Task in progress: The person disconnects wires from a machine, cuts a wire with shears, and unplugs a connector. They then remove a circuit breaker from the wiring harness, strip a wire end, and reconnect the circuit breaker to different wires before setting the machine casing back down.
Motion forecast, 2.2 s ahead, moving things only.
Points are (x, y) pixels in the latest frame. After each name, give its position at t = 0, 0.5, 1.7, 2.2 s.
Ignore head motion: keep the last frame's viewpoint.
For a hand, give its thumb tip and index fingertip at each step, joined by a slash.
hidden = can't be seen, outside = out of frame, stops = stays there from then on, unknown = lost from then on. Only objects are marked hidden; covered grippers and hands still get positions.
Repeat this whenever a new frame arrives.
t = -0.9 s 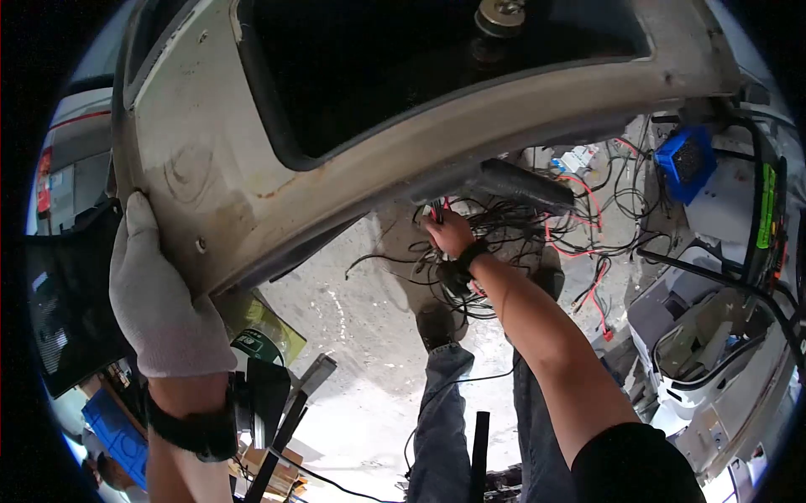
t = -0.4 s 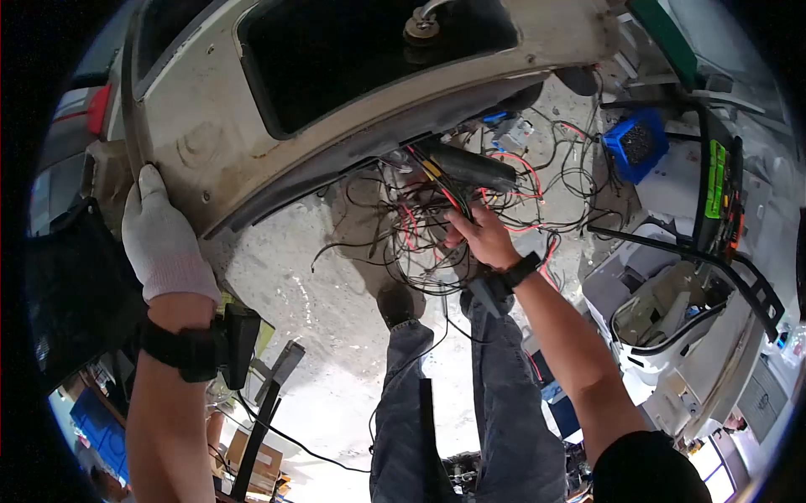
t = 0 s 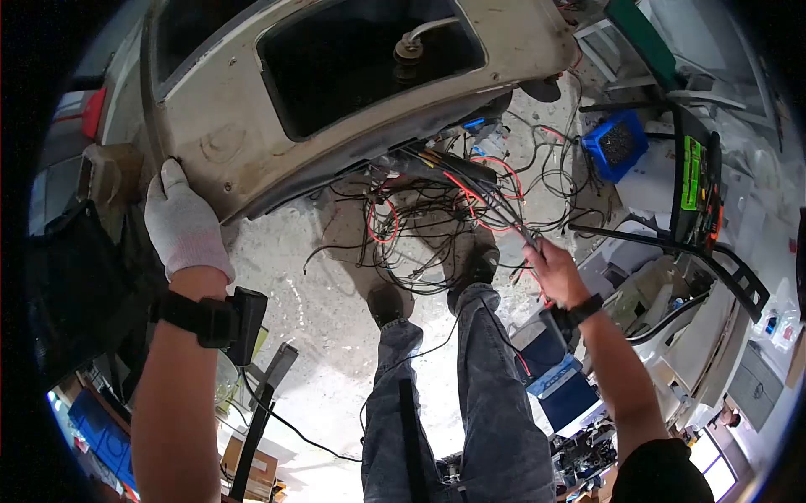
bundle of black and red wires: (489, 201) (441, 225) (424, 225) (424, 225)
right hand: (525, 250)/(531, 251) (488, 298)/(491, 300) (516, 194)/(518, 184) (357, 196)/(357, 181)

